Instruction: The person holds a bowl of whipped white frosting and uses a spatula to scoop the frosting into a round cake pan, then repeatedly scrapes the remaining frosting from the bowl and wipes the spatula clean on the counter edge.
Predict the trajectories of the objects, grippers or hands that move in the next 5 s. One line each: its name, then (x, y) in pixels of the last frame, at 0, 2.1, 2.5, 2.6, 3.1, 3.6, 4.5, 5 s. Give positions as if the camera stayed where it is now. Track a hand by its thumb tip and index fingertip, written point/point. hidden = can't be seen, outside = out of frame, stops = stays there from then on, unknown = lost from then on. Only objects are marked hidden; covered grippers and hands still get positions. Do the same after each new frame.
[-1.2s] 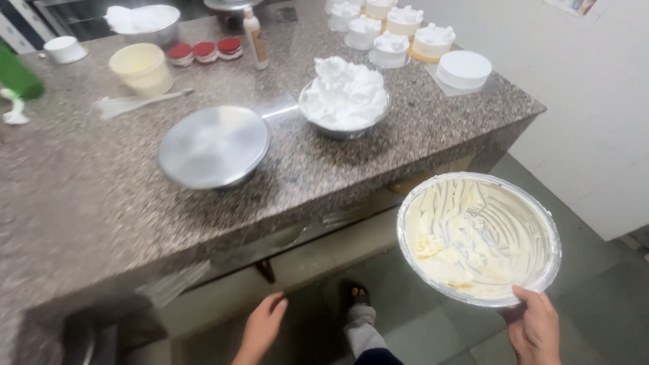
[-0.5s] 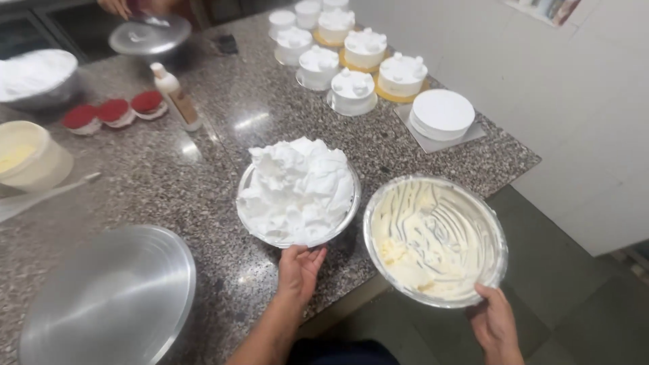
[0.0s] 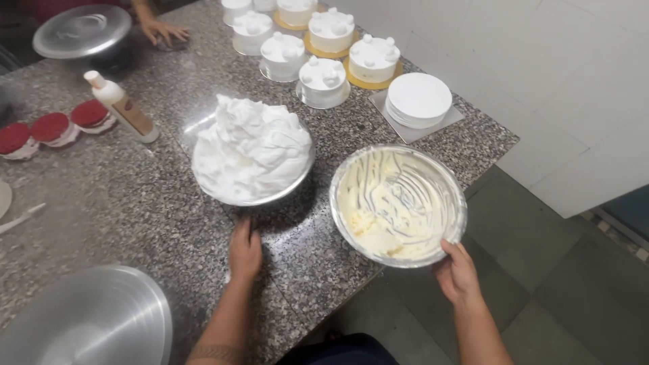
steel bowl smeared with yellow cream: (399, 206) hidden (395, 193) stops
steel bowl of white whipped frosting: (253, 157) hidden (230, 159) (230, 159) (230, 159) (230, 159) (241, 154) (249, 159)
long black-handled icing spatula: hidden outside outside outside outside (310, 296) (336, 280) (387, 230)
left hand: (257, 236)/(248, 217) outside outside outside outside outside (235, 239)/(244, 230) (243, 230)/(245, 222)

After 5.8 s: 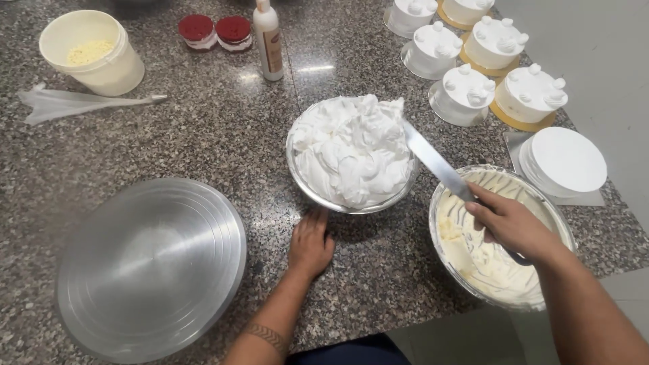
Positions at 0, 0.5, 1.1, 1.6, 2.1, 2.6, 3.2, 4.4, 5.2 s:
steel bowl of white whipped frosting: (352, 154) (352, 154) (352, 154) (353, 159) (360, 172) (360, 173) (348, 180) (351, 164) (356, 168)
long black-handled icing spatula: (456, 185) (419, 200) outside (557, 251) (434, 215) (396, 247) outside (450, 192) (399, 201)
left hand: (330, 237)/(321, 206) (329, 238)/(322, 206) (336, 244)/(327, 216) (329, 218)/(330, 206) (335, 230)/(314, 212) (333, 238)/(321, 215) (324, 248)/(314, 234) (328, 242)/(314, 210) (329, 240)/(321, 218)
right hand: (472, 206)/(471, 184) (447, 229)/(433, 211) (645, 337)/outside outside/(587, 338) (470, 285)/(474, 251) (417, 281)/(412, 252) outside (461, 226)/(466, 197) (411, 229)/(411, 205)

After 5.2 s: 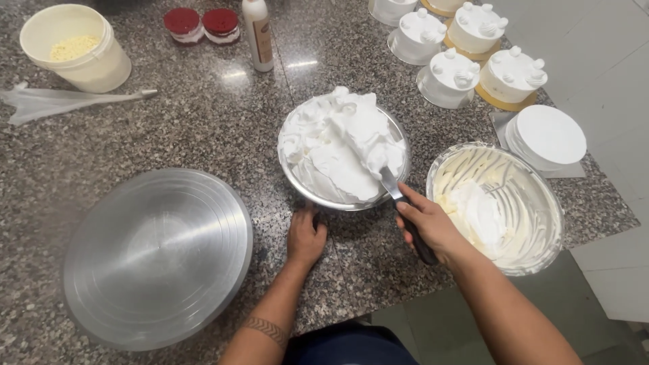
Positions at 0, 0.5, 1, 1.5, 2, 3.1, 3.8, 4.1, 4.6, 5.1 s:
steel bowl of white whipped frosting: (344, 151) (343, 150) (342, 161) (336, 160) (339, 162) (345, 162) (340, 167) (345, 168) (342, 164) (343, 162)
long black-handled icing spatula: (387, 180) (409, 163) outside (578, 243) (448, 191) (412, 164) (536, 234) (578, 191) (422, 189) (385, 202)
left hand: (320, 223)/(312, 202) (320, 224)/(309, 197) (324, 232)/(313, 213) (313, 225)/(311, 215) (346, 238)/(336, 227) (319, 226)/(304, 204) (309, 226)/(305, 217) (316, 222)/(312, 211) (331, 221)/(296, 200) (332, 221)/(301, 200)
right hand: (400, 206)/(400, 184) (424, 202)/(423, 169) outside (614, 298)/(609, 270) (488, 259)/(490, 227) (448, 202)/(435, 179) (587, 274)/(575, 247) (615, 261)/(613, 236) (456, 219)/(452, 193) (409, 219)/(399, 202)

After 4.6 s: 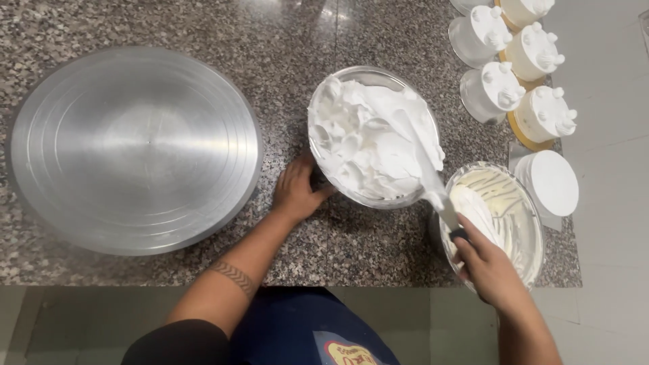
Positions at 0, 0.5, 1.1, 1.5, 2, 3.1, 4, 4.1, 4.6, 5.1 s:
steel bowl of white whipped frosting: (374, 137) (375, 135) (375, 135) (365, 144) (365, 145) (360, 145) (361, 139) (363, 139) (350, 137) (353, 137)
long black-handled icing spatula: (438, 198) (400, 194) (414, 187) (554, 214) (501, 281) (471, 176) (401, 173) (401, 172) (619, 237) (541, 254)
left hand: (335, 187)/(310, 150) (335, 187)/(313, 152) (334, 188)/(314, 152) (324, 193)/(311, 163) (321, 192)/(311, 163) (317, 195)/(296, 155) (321, 190)/(303, 155) (320, 189)/(303, 153) (312, 191)/(297, 162) (312, 188)/(293, 159)
right hand: (458, 239)/(463, 214) (417, 221)/(411, 200) (434, 228)/(423, 202) (570, 283)/(559, 240) (516, 341)/(523, 316) (497, 236)/(502, 211) (418, 202)/(413, 184) (420, 206)/(412, 189) (583, 298)/(600, 276) (545, 323)/(552, 299)

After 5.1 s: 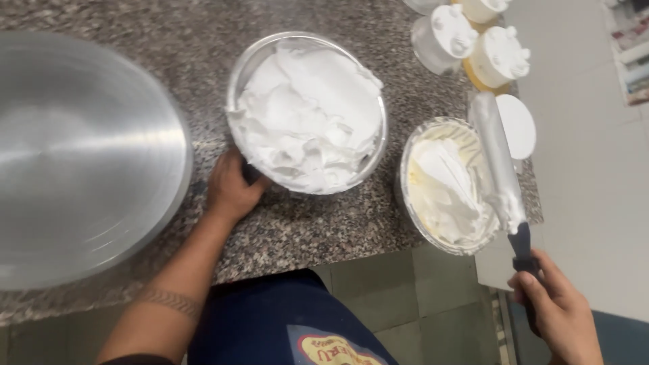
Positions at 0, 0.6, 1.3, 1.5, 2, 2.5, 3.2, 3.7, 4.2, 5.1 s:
steel bowl of white whipped frosting: (307, 113) (311, 119) (310, 118) (312, 114) (303, 117) (300, 120) (308, 121) (313, 124) (313, 121) (290, 122)
long black-handled icing spatula: (512, 208) (405, 119) (366, 160) (366, 156) (456, 144) (476, 220) (428, 174) (395, 182) (344, 184) (562, 163)
left hand: (271, 175)/(246, 146) (278, 178)/(248, 141) (277, 176)/(251, 144) (278, 174)/(251, 142) (268, 175)/(246, 148) (269, 183)/(246, 157) (270, 184)/(240, 146) (272, 182)/(242, 142) (271, 178)/(247, 143) (253, 182)/(236, 156)
right hand: (521, 276)/(526, 251) (438, 161)/(436, 137) (382, 180)/(379, 162) (385, 186)/(379, 166) (483, 197)/(474, 165) (498, 269)/(501, 248) (452, 225)/(456, 197) (421, 224)/(420, 197) (358, 204)/(354, 184) (547, 237)/(555, 203)

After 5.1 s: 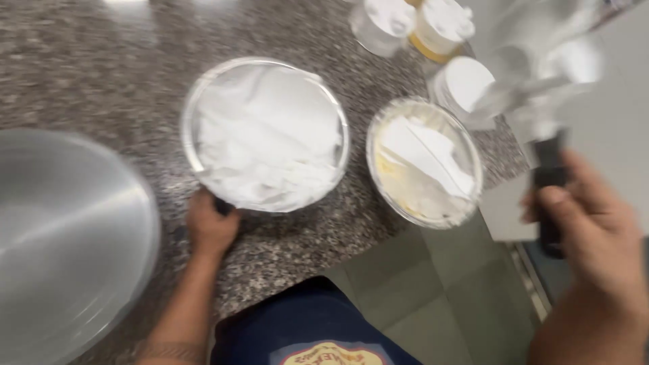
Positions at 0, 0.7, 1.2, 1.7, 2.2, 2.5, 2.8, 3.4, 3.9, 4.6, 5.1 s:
steel bowl of white whipped frosting: (265, 134) (272, 130) (265, 128) (267, 133) (276, 134) (279, 132) (282, 132) (284, 134) (284, 133) (279, 134) (257, 123)
long black-handled icing spatula: (546, 117) (501, 193) (524, 199) (514, 189) (464, 186) (418, 181) (399, 142) (368, 138) (385, 129) (445, 115) (503, 217)
left hand: (245, 203)/(221, 182) (246, 201)/(220, 179) (241, 199)/(216, 179) (247, 202)/(220, 181) (254, 205)/(218, 177) (255, 203)/(217, 172) (255, 201)/(223, 174) (259, 201)/(225, 173) (258, 201)/(226, 174) (262, 212)/(245, 195) (315, 205)/(304, 179)
right hand: (543, 196)/(546, 158) (500, 254)/(496, 230) (512, 261)/(513, 241) (504, 253)/(502, 241) (471, 241)/(470, 225) (447, 225)/(450, 208) (428, 179)/(428, 156) (395, 163)/(392, 149) (406, 150)/(404, 132) (477, 171)/(467, 147) (540, 266)/(536, 242)

